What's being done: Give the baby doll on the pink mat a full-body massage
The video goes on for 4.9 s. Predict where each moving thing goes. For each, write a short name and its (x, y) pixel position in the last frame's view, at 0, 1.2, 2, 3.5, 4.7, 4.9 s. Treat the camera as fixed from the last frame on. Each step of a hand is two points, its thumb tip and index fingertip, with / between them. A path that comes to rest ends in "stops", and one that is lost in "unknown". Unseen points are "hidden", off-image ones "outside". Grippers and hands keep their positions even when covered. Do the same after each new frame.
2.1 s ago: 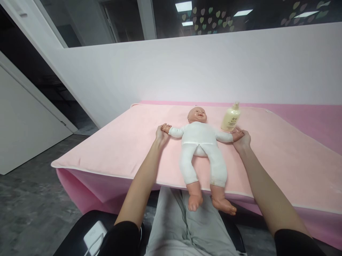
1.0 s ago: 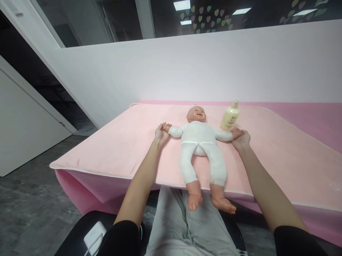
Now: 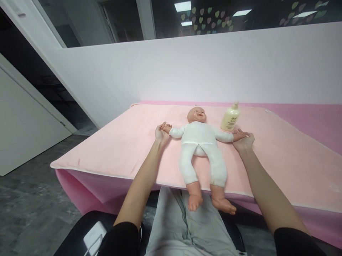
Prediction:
right hand: (245, 131)/(242, 130) (235, 130)/(236, 128) (233, 130)/(235, 127) (235, 130)/(234, 127) (245, 128)/(235, 127) (245, 130)/(236, 127)

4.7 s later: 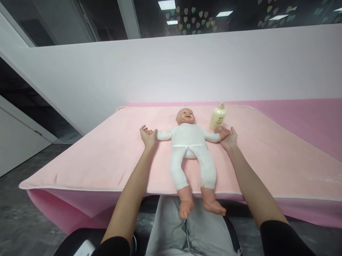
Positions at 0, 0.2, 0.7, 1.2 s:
left hand: (157, 131)/(146, 126) (155, 131)/(152, 128) (164, 130)/(163, 133) (174, 133)/(176, 134)
right hand: (232, 127)/(223, 126) (232, 128)/(224, 126) (229, 129)/(225, 129) (225, 130)/(224, 128)

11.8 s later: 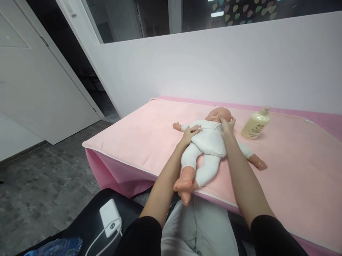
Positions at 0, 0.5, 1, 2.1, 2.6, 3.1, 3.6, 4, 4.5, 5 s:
baby doll in white suit: (208, 143) (210, 141) (211, 141) (217, 138) stops
right hand: (218, 115)/(232, 116) (223, 135)/(223, 134) (214, 142)/(225, 130) (226, 134)/(231, 130) (227, 134)/(231, 129) (227, 134)/(231, 129) (227, 134)/(231, 129) (227, 134)/(231, 130) (226, 134)/(231, 130) (226, 135)/(228, 133)

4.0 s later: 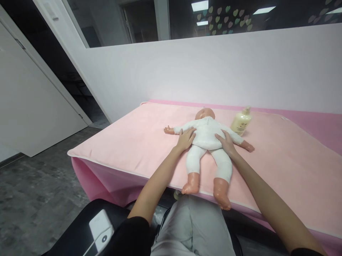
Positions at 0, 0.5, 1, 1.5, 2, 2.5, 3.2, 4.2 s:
right hand: (215, 134)/(220, 129) (215, 134)/(219, 129) (215, 134)/(217, 133) stops

